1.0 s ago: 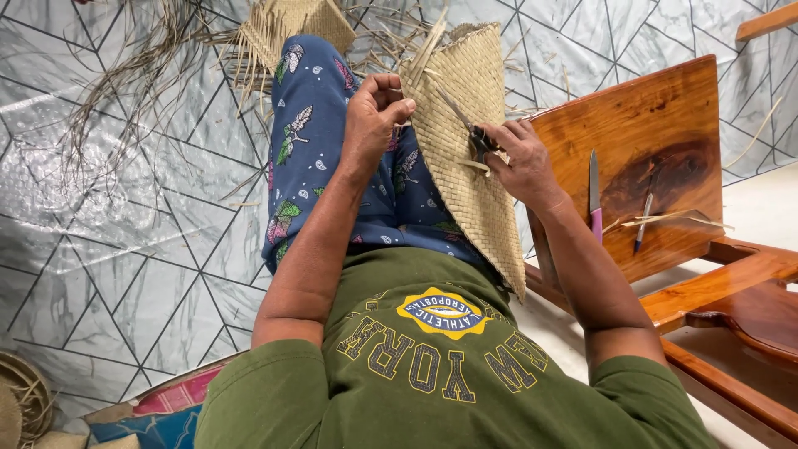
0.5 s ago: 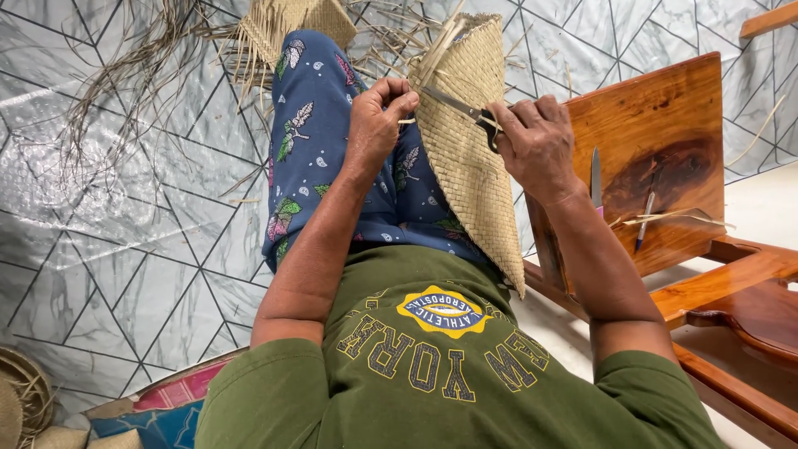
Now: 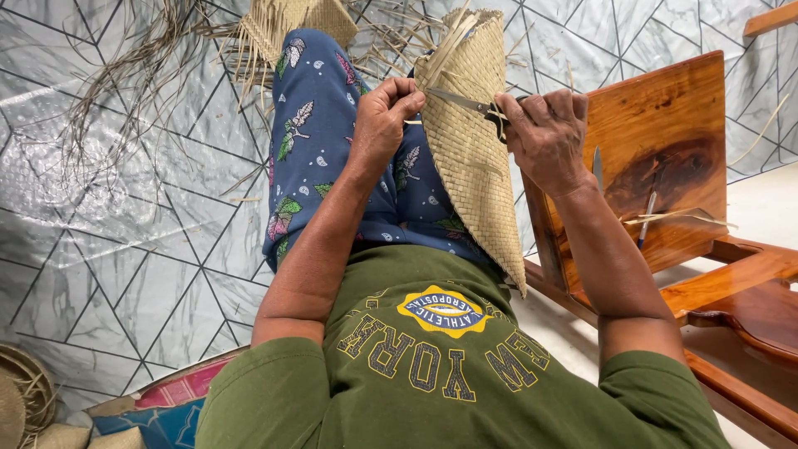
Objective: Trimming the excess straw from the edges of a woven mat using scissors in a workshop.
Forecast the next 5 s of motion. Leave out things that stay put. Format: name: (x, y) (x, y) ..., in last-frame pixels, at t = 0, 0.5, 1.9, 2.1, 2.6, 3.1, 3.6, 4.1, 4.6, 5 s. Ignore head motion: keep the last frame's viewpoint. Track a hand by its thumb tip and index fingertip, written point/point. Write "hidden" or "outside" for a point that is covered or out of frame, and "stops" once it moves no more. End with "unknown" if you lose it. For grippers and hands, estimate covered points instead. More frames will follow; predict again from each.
right hand: (505, 118)/(497, 94) (497, 110)/(495, 97) (495, 126)/(487, 108) (495, 135)/(486, 115) (508, 126)/(493, 110) (509, 120)/(495, 105) (512, 119)/(499, 95) (512, 122)/(498, 95) (514, 124)/(497, 98) (505, 120)/(494, 97)

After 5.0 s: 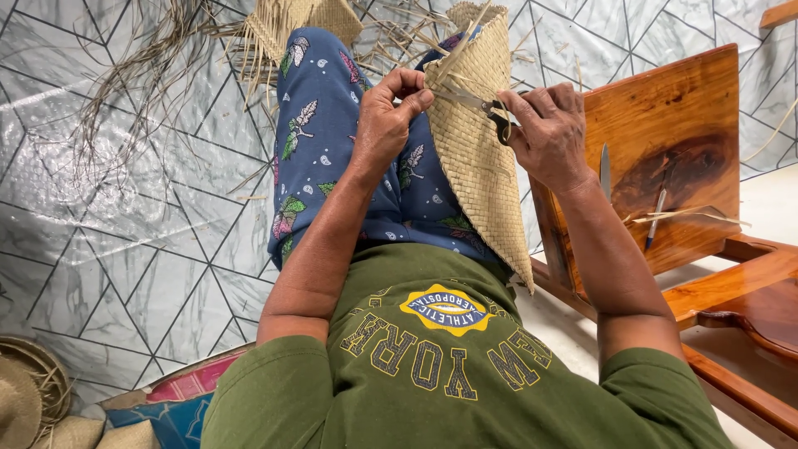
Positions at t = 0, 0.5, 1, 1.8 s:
left hand: (429, 97)/(428, 94) (431, 95)/(432, 92) (428, 93)/(428, 93) (412, 87)/(413, 82)
right hand: (510, 117)/(500, 93) (488, 112)/(489, 93) (486, 110)/(489, 98) (505, 125)/(494, 103)

